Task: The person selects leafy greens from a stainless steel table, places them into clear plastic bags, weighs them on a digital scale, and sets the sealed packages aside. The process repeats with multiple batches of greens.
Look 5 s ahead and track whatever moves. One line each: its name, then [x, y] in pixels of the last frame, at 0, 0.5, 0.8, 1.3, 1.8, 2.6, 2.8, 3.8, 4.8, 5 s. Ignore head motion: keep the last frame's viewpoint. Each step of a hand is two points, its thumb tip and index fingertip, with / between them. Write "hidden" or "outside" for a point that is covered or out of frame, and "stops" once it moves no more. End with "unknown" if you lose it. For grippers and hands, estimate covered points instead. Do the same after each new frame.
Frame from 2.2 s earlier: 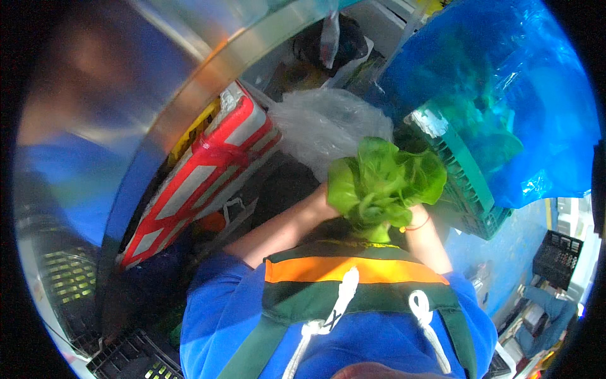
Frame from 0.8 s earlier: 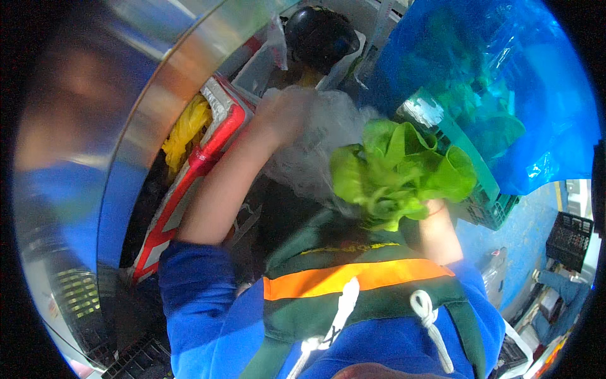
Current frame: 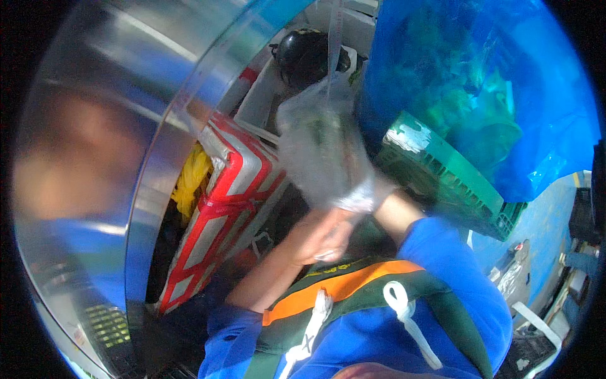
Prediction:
bunch of green leaves: [320, 137] [292, 131] [286, 123] [323, 148] [323, 148] [323, 148] [323, 148] [323, 148] hidden hidden
translucent white plastic bag: [324, 144] [298, 122] [285, 117] [257, 119] [321, 151] [312, 136] [311, 121] [308, 138] hidden hidden
left hand: [335, 207]/[369, 210] [274, 143]/[252, 127] [250, 116]/[214, 98] [176, 115]/[135, 115] [308, 111]/[307, 97] [301, 125]/[276, 110] [304, 109]/[292, 108] [314, 248]/[319, 235] [89, 337]/[99, 323] [78, 312]/[88, 288]
right hand: [308, 139]/[314, 117] [303, 131]/[300, 110] [299, 130]/[302, 107] [301, 104]/[305, 95] [326, 137]/[335, 128] [333, 118]/[338, 104] [323, 154]/[318, 129] [428, 267]/[427, 263] unknown

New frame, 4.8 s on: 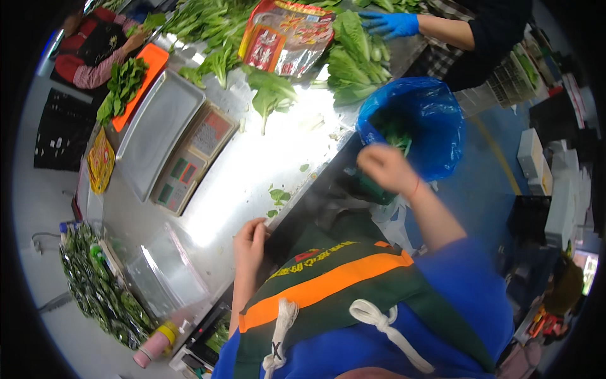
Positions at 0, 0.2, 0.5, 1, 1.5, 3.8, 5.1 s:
red printed foil wrapper: [287, 38] [287, 38] [294, 34] [200, 222] [212, 200] [212, 200] [213, 211]
large bunch of bok choy: [358, 59] [358, 59] [358, 59] [358, 59] [358, 50] [156, 127] [158, 139]
left hand: [264, 227]/[267, 223] [266, 217]/[266, 210] [295, 205]/[294, 192] [245, 213]/[230, 192] [289, 166]/[282, 142] [151, 151]/[135, 169] [248, 212]/[232, 201]
right hand: [366, 165]/[365, 163] [339, 90]/[339, 83] [243, 55]/[253, 39] [293, 168]/[274, 153] [353, 94]/[356, 73] [171, 111]/[180, 104] [342, 82]/[346, 63]

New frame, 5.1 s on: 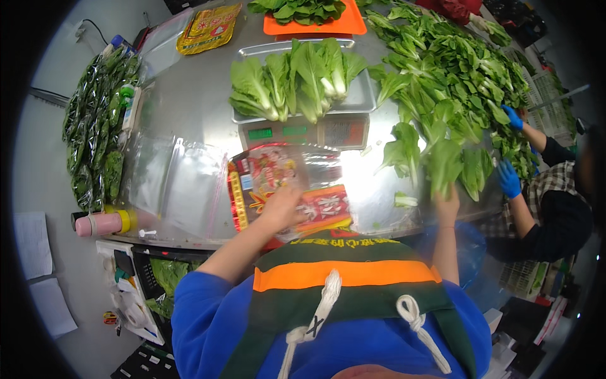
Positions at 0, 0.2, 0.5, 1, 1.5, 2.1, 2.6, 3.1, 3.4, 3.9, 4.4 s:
red printed foil wrapper: [289, 188] [321, 189] [327, 190] [321, 186] stops
large bunch of bok choy: [295, 81] [295, 81] [295, 81] [295, 78] [298, 75] [296, 82] [305, 65] [316, 184] [317, 162] [328, 183] [322, 188]
single bok choy: [476, 171] [474, 171] [404, 103] [311, 75] [295, 66] [308, 77] hidden hidden hidden hidden hidden
left hand: [306, 209]/[302, 190] [336, 215]/[333, 196] [338, 218]/[337, 199] [265, 109]/[241, 92] [286, 98]/[268, 73] [235, 102]/[242, 107] [308, 110]/[303, 89] [308, 207]/[302, 180] [308, 201]/[300, 169] [303, 200]/[312, 178] [311, 209]/[292, 172]
right hand: [442, 188]/[455, 179] [458, 188]/[467, 183] [394, 133]/[406, 113] [315, 106]/[320, 82] [309, 98]/[312, 72] [343, 72]/[357, 80] [328, 102]/[332, 72] [326, 204]/[326, 160] [323, 200]/[316, 172] [341, 197]/[331, 185] [327, 185]/[321, 165]

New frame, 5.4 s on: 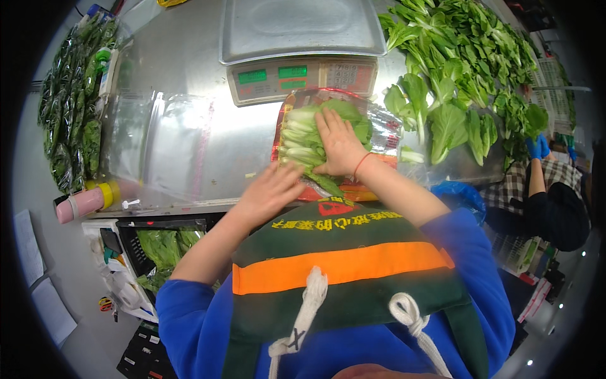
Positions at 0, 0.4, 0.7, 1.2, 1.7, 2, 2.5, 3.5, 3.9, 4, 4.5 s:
red printed foil wrapper: [341, 147] [334, 146] [334, 159] [305, 157] [298, 154] [262, 156] [249, 121] [256, 148] [293, 155] [307, 129] [481, 77]
large bunch of bok choy: [320, 140] [315, 141] [321, 146] [288, 149] [283, 140] [245, 149] [234, 121] [233, 148] [270, 148] [315, 150] [348, 110]
clear cellophane bag: hidden hidden [182, 146] [182, 146] [174, 142] [177, 146] [257, 166] [276, 160] [292, 191] [322, 171] [338, 123]
left hand: [287, 193]/[298, 179] [306, 173]/[301, 168] [308, 169]/[302, 163] [251, 142]/[253, 136] [175, 150]/[174, 149] [222, 146]/[221, 145] [260, 146]/[264, 134] [335, 199]/[335, 202] [268, 233]/[287, 232] [227, 185]/[263, 200] [241, 114]/[288, 119]
right hand: [318, 166]/[319, 113] [313, 165]/[307, 132] [306, 125]/[319, 109] [318, 181]/[318, 142] [316, 173]/[316, 136] [280, 176]/[270, 138] [263, 149]/[271, 115] [262, 158]/[243, 129] [330, 142]/[308, 114] [337, 132]/[317, 106] [536, 140]/[552, 128]

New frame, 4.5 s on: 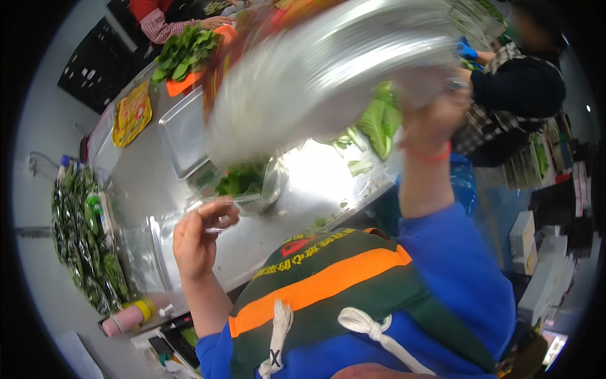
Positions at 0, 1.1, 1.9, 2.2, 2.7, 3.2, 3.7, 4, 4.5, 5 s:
red printed foil wrapper: [327, 76] [266, 102] stops
large bunch of bok choy: [241, 178] [203, 117] [207, 126] [207, 126] [207, 126] [202, 136] [239, 222] [247, 221] [234, 232] [218, 329]
clear cellophane bag: [248, 188] [227, 140] [239, 146] [239, 149] [233, 154] [217, 143] [254, 223] [258, 221] [254, 221] [226, 318]
left hand: [190, 213]/[220, 202] [258, 209]/[267, 206] [256, 210]/[258, 215] [246, 216]/[255, 218] [206, 230]/[217, 227] [200, 192]/[203, 179] [233, 256]/[248, 260] [220, 258]/[223, 259] [220, 235]/[211, 223] [226, 343]/[226, 334]
right hand: [392, 78]/[393, 53] [226, 111]/[220, 98] [264, 202]/[262, 200] [261, 220]/[260, 217] [400, 202]/[395, 196] [271, 149]/[259, 145] [266, 192]/[270, 197] [266, 179]/[275, 184] [277, 203]/[256, 210] [252, 275]/[243, 273]

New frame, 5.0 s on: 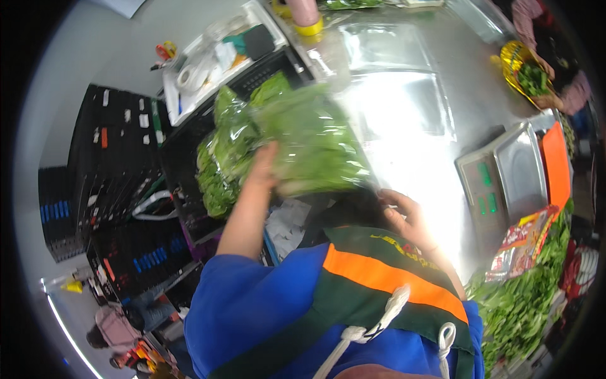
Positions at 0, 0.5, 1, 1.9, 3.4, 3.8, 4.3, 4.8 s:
red printed foil wrapper: [521, 244] [521, 244] [520, 269] [454, 240] [463, 248] stops
large bunch of bok choy: [311, 142] [274, 143] hidden hidden hidden hidden hidden hidden
clear cellophane bag: [311, 142] [271, 144] hidden hidden hidden hidden hidden hidden
broad-leaved bok choy: [470, 319] [470, 319] [470, 319] [471, 316] [511, 227] [527, 154] [528, 174] [528, 174]
small bunch of bok choy: [467, 347] [467, 347] [467, 347] [467, 347] [497, 328] [532, 208] [529, 213] [529, 213]
small bok choy sprig: hidden hidden hidden [453, 363] [453, 363] [453, 363] [453, 360] [471, 356]
left hand: [280, 141]/[287, 138] [266, 119]/[258, 106] [384, 100]/[391, 86] [437, 252]/[450, 244] [495, 233]/[494, 228] [520, 176]/[508, 153] [507, 199]/[505, 187] [456, 282]/[463, 279]
right hand: [389, 209]/[387, 193] [500, 208]/[530, 221] [499, 244]/[516, 257] [454, 308]/[457, 313] [488, 320]/[488, 323] [515, 206]/[530, 210] [441, 354]/[441, 359] [465, 345]/[465, 348]

